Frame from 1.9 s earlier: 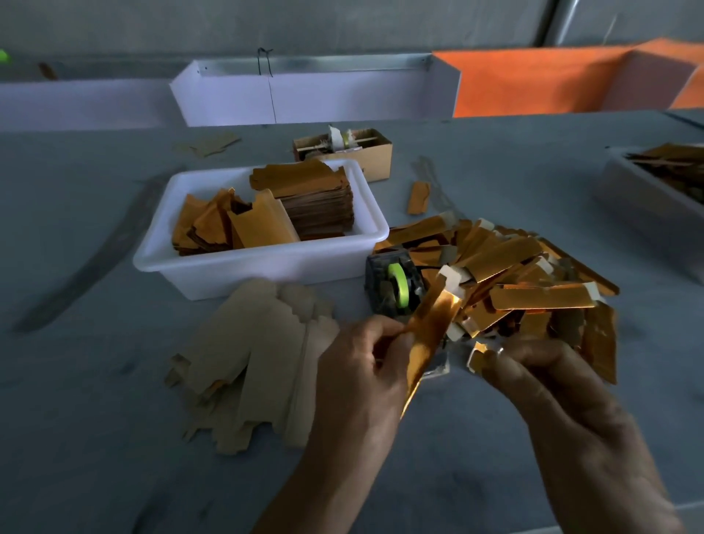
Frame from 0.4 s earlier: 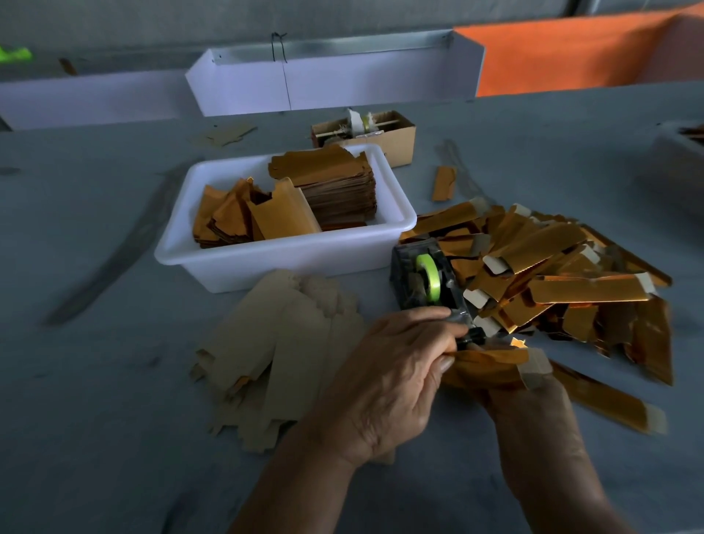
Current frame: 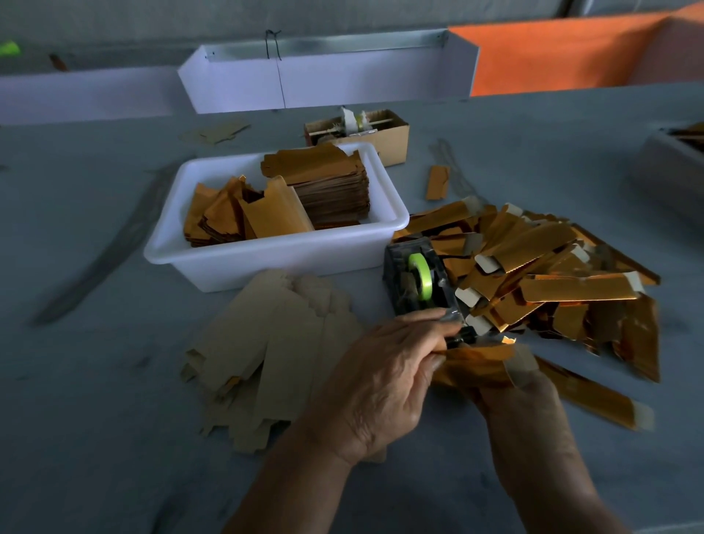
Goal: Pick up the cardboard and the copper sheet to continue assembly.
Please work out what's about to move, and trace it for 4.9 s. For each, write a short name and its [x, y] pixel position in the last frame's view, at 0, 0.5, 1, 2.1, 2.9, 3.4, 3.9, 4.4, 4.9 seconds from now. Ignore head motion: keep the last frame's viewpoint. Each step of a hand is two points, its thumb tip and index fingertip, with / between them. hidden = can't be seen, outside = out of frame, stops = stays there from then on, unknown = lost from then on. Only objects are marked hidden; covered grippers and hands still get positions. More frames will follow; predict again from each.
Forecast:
copper foil cardboard sleeve: [479, 366] [462, 331] [444, 377] [445, 404] [463, 412] [466, 451] [488, 346] [535, 276] [543, 268]
left hand: [441, 348]/[454, 333] [441, 333]/[442, 344] [442, 339]/[445, 353] [446, 349]/[459, 379] [455, 370]/[459, 391] [472, 443]/[465, 432] [465, 423]/[469, 424] [347, 360]/[305, 312] [294, 304]/[296, 289]
right hand: [467, 365]/[455, 355] [510, 382]/[497, 381] [484, 384]/[450, 355] [438, 368]/[455, 347] [465, 412]/[442, 397] [470, 501]/[453, 448] [498, 332]/[480, 311] [560, 316]/[550, 300] [526, 372]/[507, 356]

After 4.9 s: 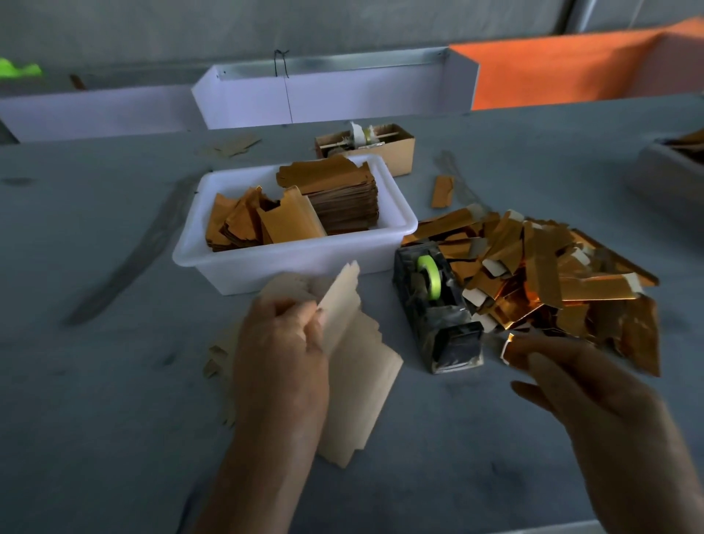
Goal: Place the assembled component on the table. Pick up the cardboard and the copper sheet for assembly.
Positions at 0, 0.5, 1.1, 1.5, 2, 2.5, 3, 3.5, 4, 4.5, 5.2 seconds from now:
copper foil cardboard sleeve: [350, 369] [455, 366] [438, 366] [436, 357] [463, 398] [484, 368] [456, 410] [405, 370] [418, 372] [417, 346] [418, 351]
left hand: [316, 299]/[316, 287] [430, 341]/[433, 339] [442, 355]/[433, 348] [450, 349]/[459, 382] [453, 367]/[442, 370] [460, 430]/[451, 407] [444, 380]/[444, 393] [391, 351]/[399, 368] [403, 353]/[408, 371] [404, 338]/[410, 352] [404, 343]/[414, 355]
right hand: [531, 361]/[513, 346] [474, 370]/[447, 352] [456, 367]/[460, 361] [444, 369]/[440, 356] [467, 377]/[444, 357] [478, 370]/[454, 359] [495, 353]/[464, 355] [450, 307]/[457, 325] [441, 317]/[449, 323] [459, 306]/[463, 317] [449, 311]/[450, 315]

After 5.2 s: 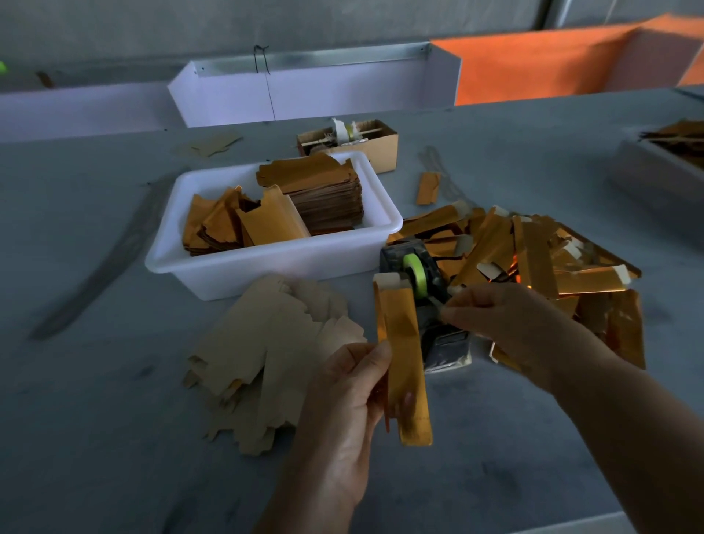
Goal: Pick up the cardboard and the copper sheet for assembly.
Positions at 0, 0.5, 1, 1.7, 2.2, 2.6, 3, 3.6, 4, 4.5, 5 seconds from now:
copper foil cardboard sleeve: [404, 358] [403, 338] [403, 339] [431, 338] [451, 348] [464, 338] [456, 348] [476, 381] [480, 391] [480, 390] [482, 322]
left hand: [391, 348]/[402, 359] [392, 327]/[400, 335] [389, 328]/[403, 339] [428, 324]/[429, 334] [441, 329]/[435, 345] [452, 335]/[446, 343] [445, 321]/[440, 334] [467, 365]/[464, 358] [475, 369]/[481, 366] [469, 357]/[479, 371] [458, 331]/[465, 335]
right hand: [437, 311]/[437, 315] [448, 302]/[443, 306] [461, 317]/[461, 310] [464, 355]/[458, 348] [455, 354]/[446, 353] [453, 352]/[450, 352] [533, 400]/[505, 389] [508, 386]/[505, 357] [492, 381]/[496, 348] [466, 381]/[492, 355] [487, 362]/[515, 350]

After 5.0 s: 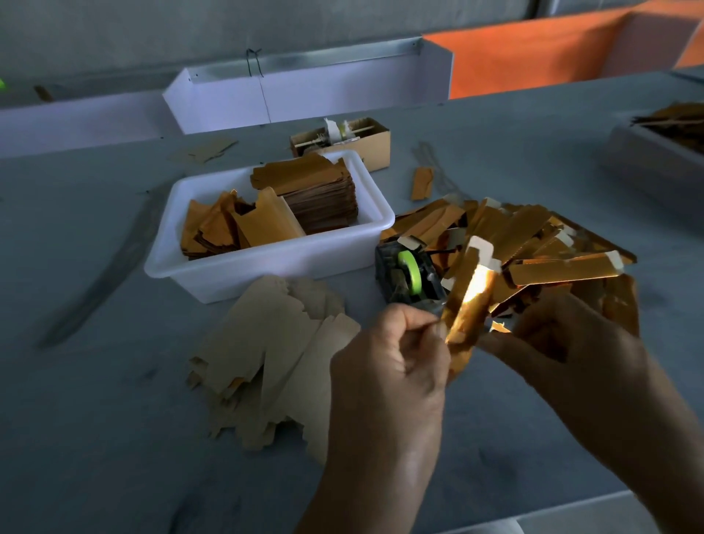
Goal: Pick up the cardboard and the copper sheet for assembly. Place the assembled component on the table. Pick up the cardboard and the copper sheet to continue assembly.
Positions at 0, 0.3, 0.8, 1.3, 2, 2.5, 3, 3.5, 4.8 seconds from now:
copper foil cardboard sleeve: [465, 310] [480, 327] [473, 344] [473, 323] [503, 212] stops
copper foil cardboard sleeve: [311, 380] [311, 380] [311, 380] [311, 380] [333, 373] [376, 334] [411, 341] [421, 335] [470, 379]
left hand: [446, 321]/[454, 324] [453, 323]/[463, 333] [468, 376]/[456, 369] [442, 372]/[434, 361] [319, 338]/[298, 342] [397, 317]/[388, 305] [419, 333]/[404, 320] [438, 331]/[450, 347] [482, 456]/[475, 406]
right hand: [476, 350]/[504, 338] [469, 363]/[445, 328] [471, 379]/[459, 369] [467, 328]/[447, 328] [520, 304]/[515, 285] [436, 361]/[402, 339] [427, 360]/[433, 349] [420, 360]/[425, 339] [455, 388]/[434, 379]

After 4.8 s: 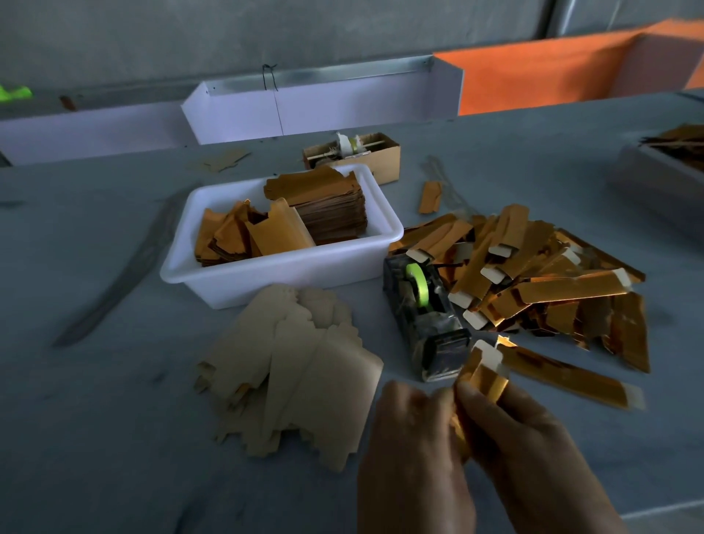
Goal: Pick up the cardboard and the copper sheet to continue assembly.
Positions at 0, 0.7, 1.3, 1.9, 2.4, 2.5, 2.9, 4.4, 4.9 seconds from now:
copper foil cardboard sleeve: [475, 391] [385, 360] [412, 374] [439, 345] [455, 328] [447, 340] [453, 368] [465, 368] [471, 382]
left hand: [487, 471]/[480, 420] [379, 354]/[385, 363] [401, 372]/[410, 375] [429, 332]/[428, 344] [442, 331]/[441, 345] [435, 327]/[436, 338] [452, 344]/[452, 359] [450, 359]/[462, 373] [467, 384]/[466, 390]
right hand: [460, 401]/[439, 392] [434, 322]/[438, 333] [450, 326]/[452, 334] [445, 347]/[447, 351] [459, 339]/[458, 347] [475, 336]/[475, 341] [475, 366]/[444, 348] [445, 376]/[482, 355] [469, 388]/[450, 369]

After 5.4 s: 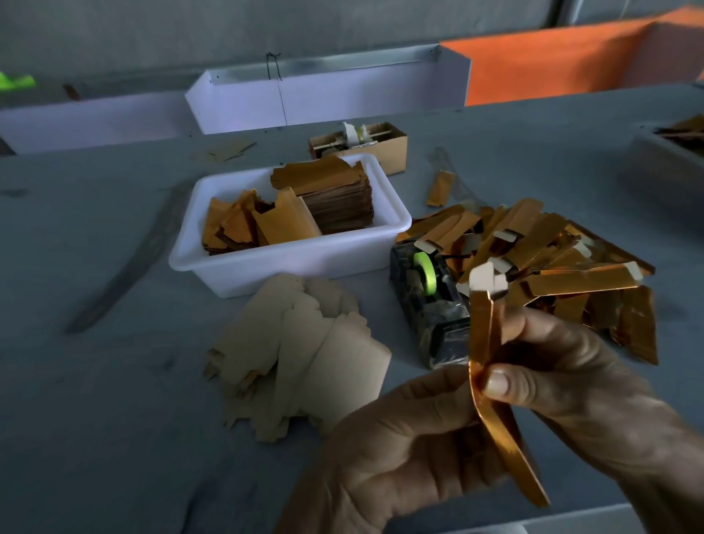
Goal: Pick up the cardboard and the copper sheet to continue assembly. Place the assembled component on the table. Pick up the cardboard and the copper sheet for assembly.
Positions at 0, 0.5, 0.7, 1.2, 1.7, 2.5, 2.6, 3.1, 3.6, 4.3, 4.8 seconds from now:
copper foil cardboard sleeve: [489, 385] [545, 264] [547, 262] [547, 262] [547, 262] hidden hidden hidden hidden hidden hidden
copper foil cardboard sleeve: [344, 372] [344, 372] [351, 355] [368, 356] [345, 338] [399, 356] [404, 355] [416, 350] [418, 339] [439, 395] [458, 356]
left hand: [496, 396]/[518, 380] [380, 377]/[341, 346] [377, 416]/[350, 382] [368, 437]/[369, 402] [361, 363]/[346, 341] [409, 356]/[395, 335] [414, 356]/[403, 336] [421, 342]/[405, 325] [418, 334]/[433, 349] [422, 367]/[421, 368] [460, 472]/[438, 392]
right hand: [292, 488]/[301, 467] [541, 244]/[543, 237] [507, 290]/[504, 274] [443, 381]/[434, 366] [403, 396]/[404, 373] [431, 359]/[423, 360] [438, 357]/[429, 356] [439, 358]/[438, 352] [420, 356]/[414, 333] [433, 366]/[431, 356] [443, 361]/[433, 354]

